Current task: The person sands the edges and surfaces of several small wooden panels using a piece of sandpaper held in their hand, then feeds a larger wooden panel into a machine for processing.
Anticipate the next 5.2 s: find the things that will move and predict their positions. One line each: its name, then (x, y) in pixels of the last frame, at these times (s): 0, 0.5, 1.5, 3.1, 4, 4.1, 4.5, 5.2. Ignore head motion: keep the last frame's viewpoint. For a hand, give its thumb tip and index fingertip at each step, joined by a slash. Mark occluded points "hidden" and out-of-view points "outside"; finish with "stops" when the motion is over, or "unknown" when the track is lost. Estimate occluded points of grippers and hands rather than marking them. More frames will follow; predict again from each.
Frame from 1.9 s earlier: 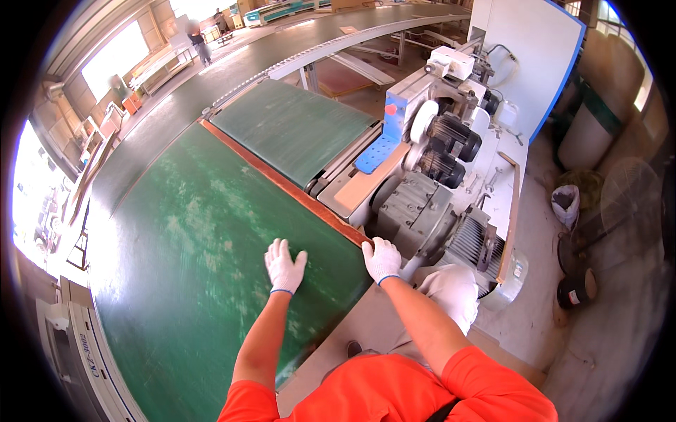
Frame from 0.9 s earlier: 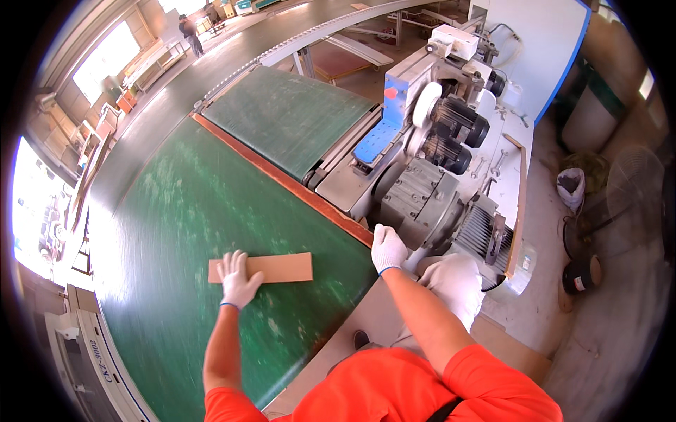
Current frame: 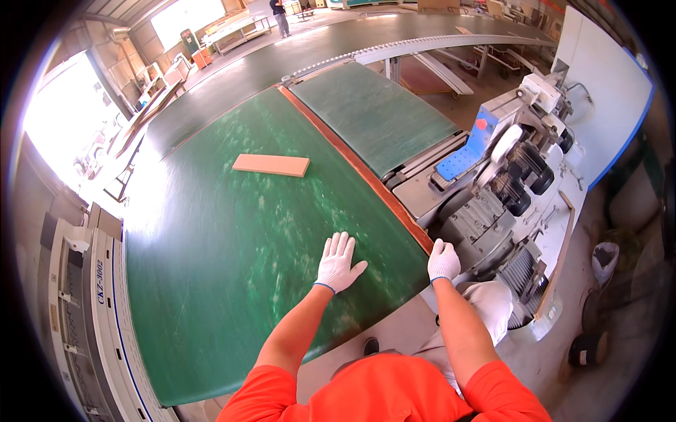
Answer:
small wooden panel: hidden hidden hidden (445, 188) (431, 211) (418, 222) (380, 283) (321, 242)
left hand: (364, 263)/(351, 238) (346, 256)/(330, 236) unknown
right hand: (441, 239)/(442, 248) (443, 238)/(444, 248) (442, 238)/(443, 248) (438, 240)/(441, 249) (440, 240)/(448, 240) (413, 247)/(425, 233) (395, 258)/(409, 235) (393, 276)/(396, 260)

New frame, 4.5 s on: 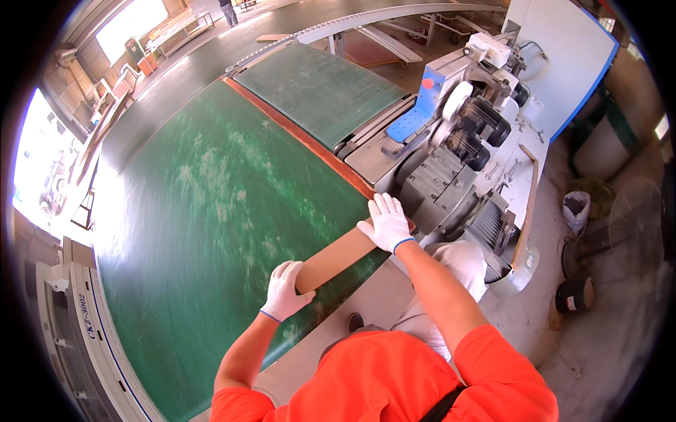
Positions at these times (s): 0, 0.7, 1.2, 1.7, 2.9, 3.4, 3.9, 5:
small wooden panel: (340, 254) (268, 223) (221, 71) stops
small wooden panel: hidden hidden hidden hidden (397, 138) (397, 138) (395, 153) (313, 248)
left hand: (309, 292)/(298, 263) (352, 266)/(336, 226) (316, 243)/(296, 219) (307, 241)/(291, 223) (295, 239)/(279, 223) (303, 232)/(284, 216) (363, 203)/(343, 176) (302, 310)/(277, 284)
right hand: (355, 229)/(366, 204) (357, 246)/(357, 231) (371, 221)/(393, 202) (373, 219)/(395, 202) (371, 220)/(392, 202) (370, 221)/(393, 203) (367, 223)/(391, 203) (381, 215)/(388, 205)

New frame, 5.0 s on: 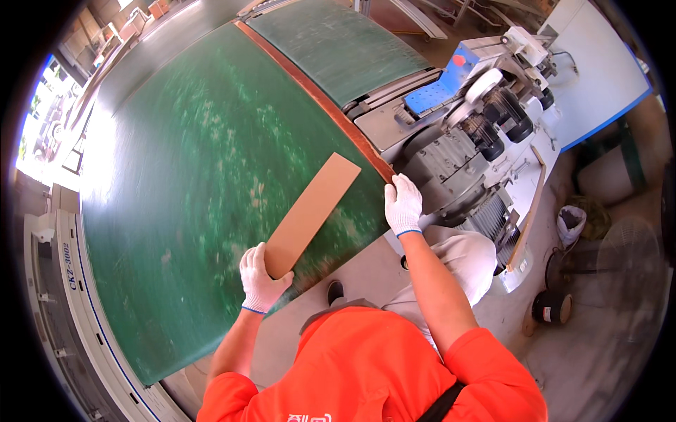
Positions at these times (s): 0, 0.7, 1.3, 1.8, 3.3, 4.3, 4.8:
small wooden panel: (311, 214) (182, 203) outside stops
small wooden panel: hidden hidden hidden hidden (421, 119) (383, 165) (338, 226)
left hand: (286, 275)/(263, 245) (283, 207)/(251, 187) (302, 217)/(284, 198) (291, 213)/(275, 198) (289, 216)/(275, 202) (343, 218)/(324, 182) (299, 282)/(285, 247)
right hand: (385, 186)/(394, 176) (373, 192)/(391, 173) (379, 185)/(398, 171) (376, 179)/(397, 166) (385, 179)/(397, 175) (341, 247)/(335, 202) (372, 218)/(382, 173)

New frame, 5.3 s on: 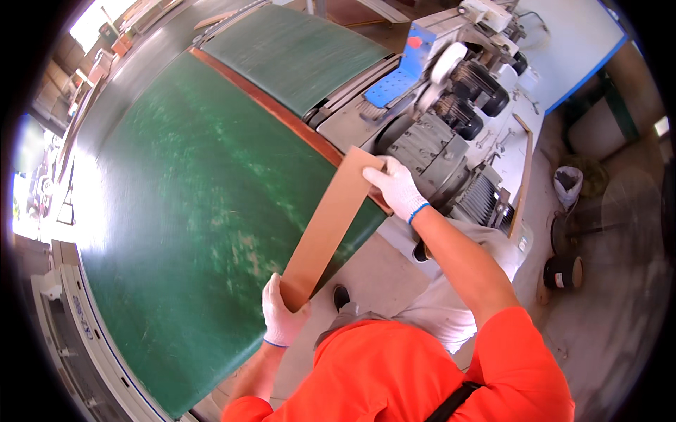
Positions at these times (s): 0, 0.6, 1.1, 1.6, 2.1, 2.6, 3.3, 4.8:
small wooden panel: (331, 225) (343, 211) (348, 235) (353, 239) (363, 246) (379, 257) (352, 220) (282, 214)
dark piece of sandpaper: (501, 207) (497, 196) (441, 206) (386, 243) (395, 217) (480, 162) (447, 136) (361, 212)
left hand: (304, 301)/(277, 272) (356, 230)/(360, 217) (355, 235)/(354, 221) (360, 253)/(364, 237) (367, 260)/(371, 245) (381, 267)/(385, 250) (349, 198)/(357, 186) (340, 233)/(331, 191)
right hand: (368, 168)/(367, 165) (487, 209)/(506, 200) (437, 231)/(460, 189) (376, 265)/(399, 223) (386, 246)/(414, 190) (435, 179)/(454, 148) (396, 143)/(400, 135) (350, 225)/(357, 211)

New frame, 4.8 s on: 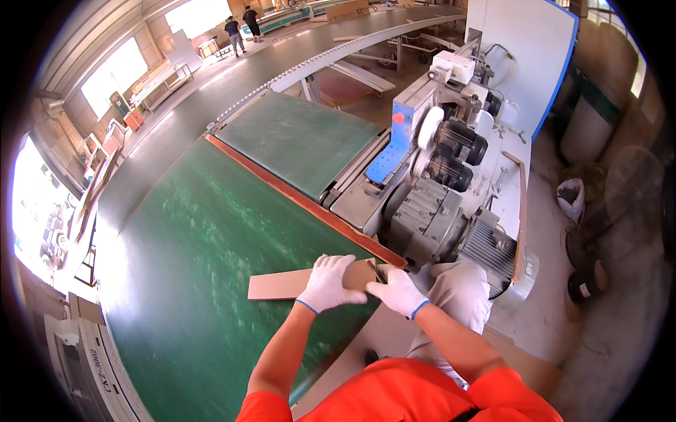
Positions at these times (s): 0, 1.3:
dark piece of sandpaper: (377, 271) (403, 266)
left hand: (362, 293)/(351, 258) (346, 307)/(347, 270)
right hand: (369, 284)/(375, 273) (406, 228)/(393, 231)

